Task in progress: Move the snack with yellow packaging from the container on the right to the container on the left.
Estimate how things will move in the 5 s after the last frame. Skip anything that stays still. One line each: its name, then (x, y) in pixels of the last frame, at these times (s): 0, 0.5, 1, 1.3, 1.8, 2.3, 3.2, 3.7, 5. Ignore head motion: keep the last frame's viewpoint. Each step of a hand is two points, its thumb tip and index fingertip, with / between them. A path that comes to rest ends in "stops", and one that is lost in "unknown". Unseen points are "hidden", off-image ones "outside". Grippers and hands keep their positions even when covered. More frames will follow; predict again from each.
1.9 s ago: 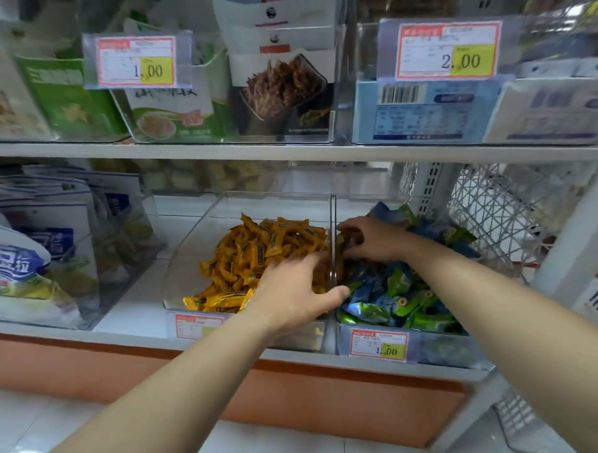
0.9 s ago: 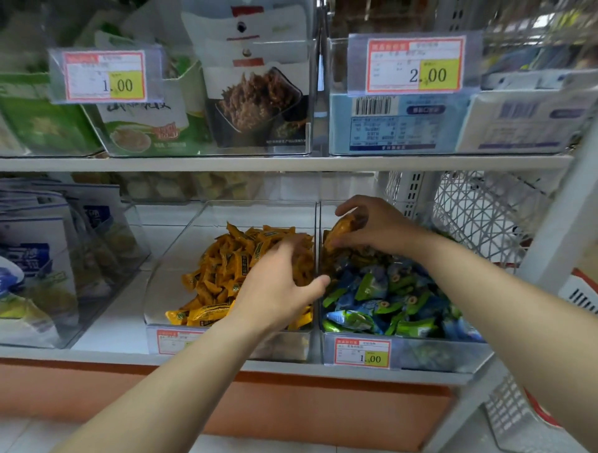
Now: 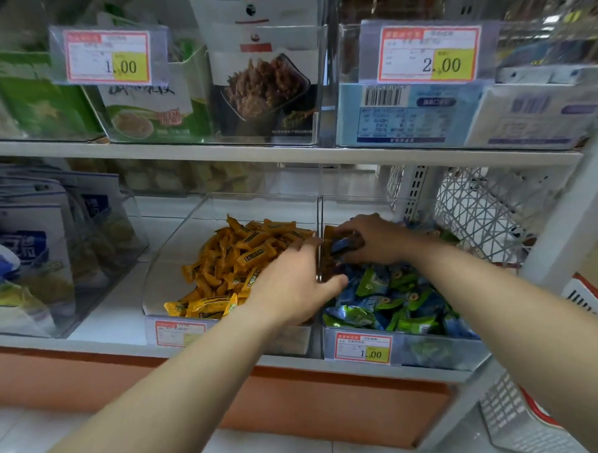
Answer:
blue and green snack packet: (343, 245) (346, 231) hidden hidden hidden hidden hidden hidden hidden
blue and green snack packet: hidden hidden (342, 236) (333, 224) (333, 224) hidden hidden hidden hidden
handful of yellow snack packets: hidden hidden hidden hidden (330, 260) (329, 255) (380, 229) (313, 202) hidden
left hand: (345, 274)/(324, 240) (335, 281)/(323, 236) (336, 280)/(322, 233) (336, 280)/(322, 231) (335, 282)/(321, 232) (336, 286)/(322, 234) (385, 246)/(363, 202) (299, 212)/(292, 198) (329, 266)/(320, 251)
right hand: (338, 258)/(332, 244) (346, 234)/(341, 221) (349, 236)/(346, 226) (332, 270)/(334, 252) (322, 285)/(325, 258) (327, 278)/(330, 264) (364, 212)/(364, 214) (294, 189)/(304, 188) (325, 266)/(329, 258)

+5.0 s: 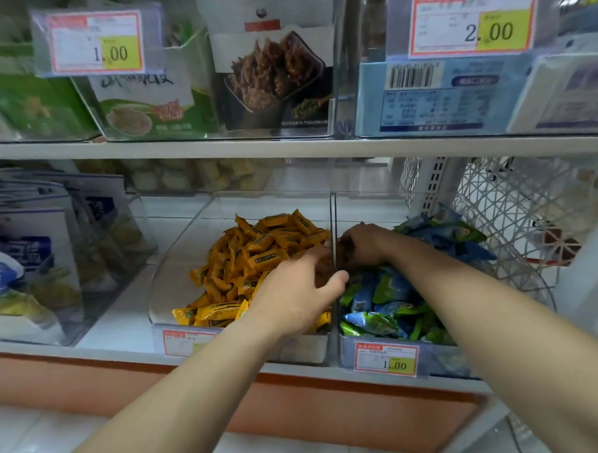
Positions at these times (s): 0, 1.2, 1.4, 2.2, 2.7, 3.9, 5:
yellow snack packet: hidden (344, 222) (293, 224) hidden hidden hidden hidden
handful of yellow snack packets: hidden hidden hidden hidden hidden (345, 257) (382, 219)
left hand: (346, 270)/(335, 253) (357, 239)/(346, 214) (297, 229)/(288, 207) (354, 286)/(335, 247) (354, 286)/(336, 249) (353, 288)/(337, 254) (365, 242)/(332, 202)
right hand: (340, 267)/(344, 258) (351, 217)/(352, 205) (354, 211)/(350, 209) (351, 251)/(346, 247) (346, 242)/(347, 240) (336, 276)/(343, 264) (368, 221)/(363, 213)

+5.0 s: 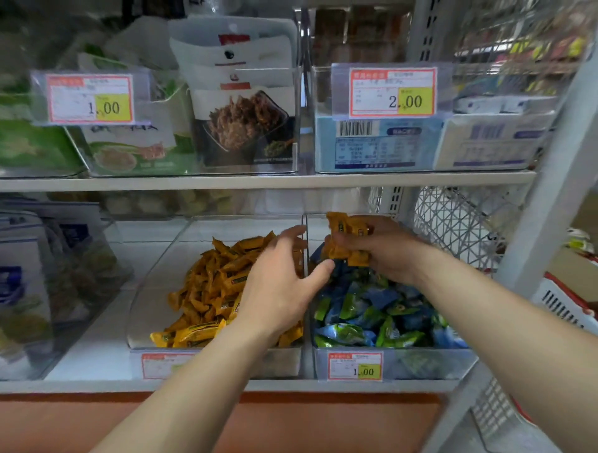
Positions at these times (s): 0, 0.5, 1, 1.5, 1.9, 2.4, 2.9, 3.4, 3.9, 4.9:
handful of yellow snack packets: (347, 238) (265, 243) hidden hidden hidden hidden hidden hidden hidden hidden
blue and green snack packet: hidden hidden (317, 256) (324, 258) (348, 232) hidden hidden hidden hidden hidden
yellow snack packet: hidden hidden hidden hidden hidden (337, 253) (333, 255) (332, 260) (332, 238) hidden
left hand: (332, 259)/(302, 224) (257, 244)/(261, 226) (294, 265)/(283, 244) (324, 296)/(313, 264) (324, 297)/(311, 264) (324, 296)/(308, 261) (322, 296)/(310, 261) (321, 295)/(312, 262) (327, 293)/(308, 260) (256, 257)/(240, 228)
right hand: (334, 241)/(330, 233) (249, 233)/(246, 239) (332, 228)/(332, 231) (325, 274)/(319, 248) (349, 238)/(351, 230) (335, 250)/(335, 242) (329, 264)/(328, 253) (327, 269)/(327, 261) (331, 245)/(329, 237) (316, 245)/(310, 232)

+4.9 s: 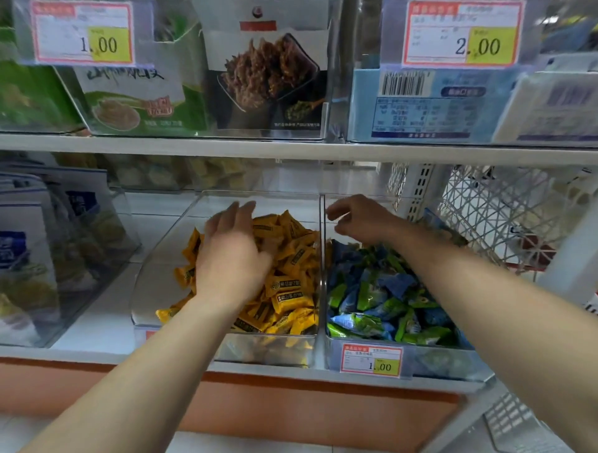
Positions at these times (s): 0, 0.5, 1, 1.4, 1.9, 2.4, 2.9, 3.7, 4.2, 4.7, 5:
yellow snack packet: hidden hidden (341, 220) (369, 206) (364, 216) (353, 227) (343, 235) (346, 221) hidden hidden hidden
left hand: (269, 237)/(253, 204) (336, 279)/(323, 242) (338, 280)/(323, 242) (354, 262)/(330, 213) (342, 272)/(326, 231) (341, 278)/(328, 232) (341, 282)/(328, 234) (361, 226)/(351, 213) (343, 282)/(321, 253) (351, 250)/(344, 216) (300, 235)/(297, 215)
right hand: (333, 228)/(327, 214) (323, 262)/(326, 241) (328, 235)/(334, 224) (353, 214)/(362, 213) (351, 225)/(348, 212) (333, 270)/(331, 259) (333, 244)/(336, 234) (373, 207)/(364, 228) (334, 266)/(338, 255) (344, 242)/(355, 233) (394, 252)/(391, 242)

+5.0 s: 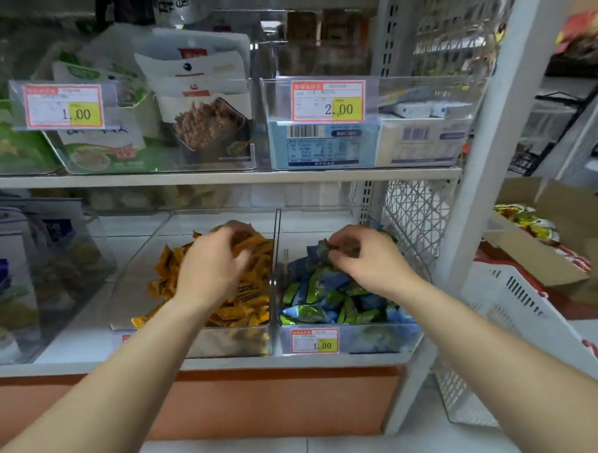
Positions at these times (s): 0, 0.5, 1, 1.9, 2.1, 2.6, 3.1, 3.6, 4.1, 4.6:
handful of yellow snack packets: hidden hidden hidden (336, 223) (331, 228) (335, 237) (324, 220) hidden hidden hidden
blue and green snack packet: hidden hidden (341, 231) (337, 206) (336, 212) (368, 221) (350, 234) hidden hidden hidden
left hand: (253, 243)/(250, 227) (325, 235)/(317, 221) (356, 252)/(335, 256) (337, 242)/(323, 233) (334, 249)/(323, 236) (345, 257)/(336, 237) (340, 232)/(327, 220) (254, 250)/(228, 208) (376, 287)/(365, 254) (329, 267)/(314, 240)
right hand: (329, 251)/(327, 243) (337, 285)/(350, 251) (342, 289)/(355, 255) (342, 287)/(350, 259) (349, 256)/(357, 235) (368, 223)/(366, 226) (348, 240)/(355, 220) (333, 255)/(336, 230) (384, 290)/(379, 279) (402, 332)/(392, 306)

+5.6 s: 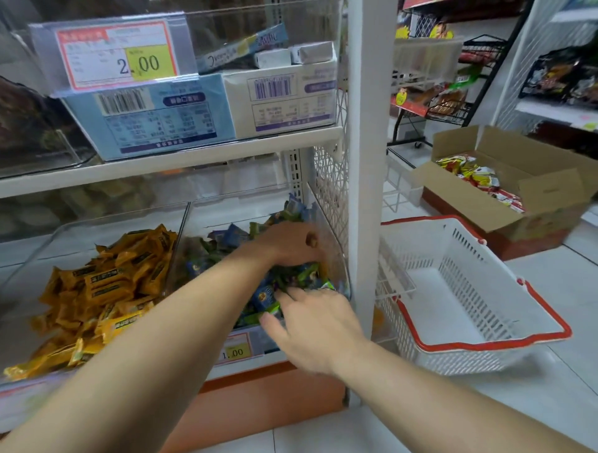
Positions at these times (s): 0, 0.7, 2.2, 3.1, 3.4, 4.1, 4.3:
yellow snack packet: (311, 240) (305, 225) (150, 207) hidden hidden hidden hidden
yellow snack packet: hidden hidden (282, 262) (279, 268) (285, 271) (349, 305) (352, 306)
left hand: (331, 254)/(318, 248) (317, 243)/(312, 225) (165, 212)/(157, 206) (257, 278)/(257, 265) (261, 270)/(256, 262) (318, 267)/(319, 249) (304, 269)/(321, 251)
right hand: (263, 310)/(280, 303) (264, 310)/(282, 298) (167, 221)/(165, 209) (282, 273)/(276, 263) (286, 274)/(273, 253) (338, 304)/(341, 301) (339, 304)/(344, 302)

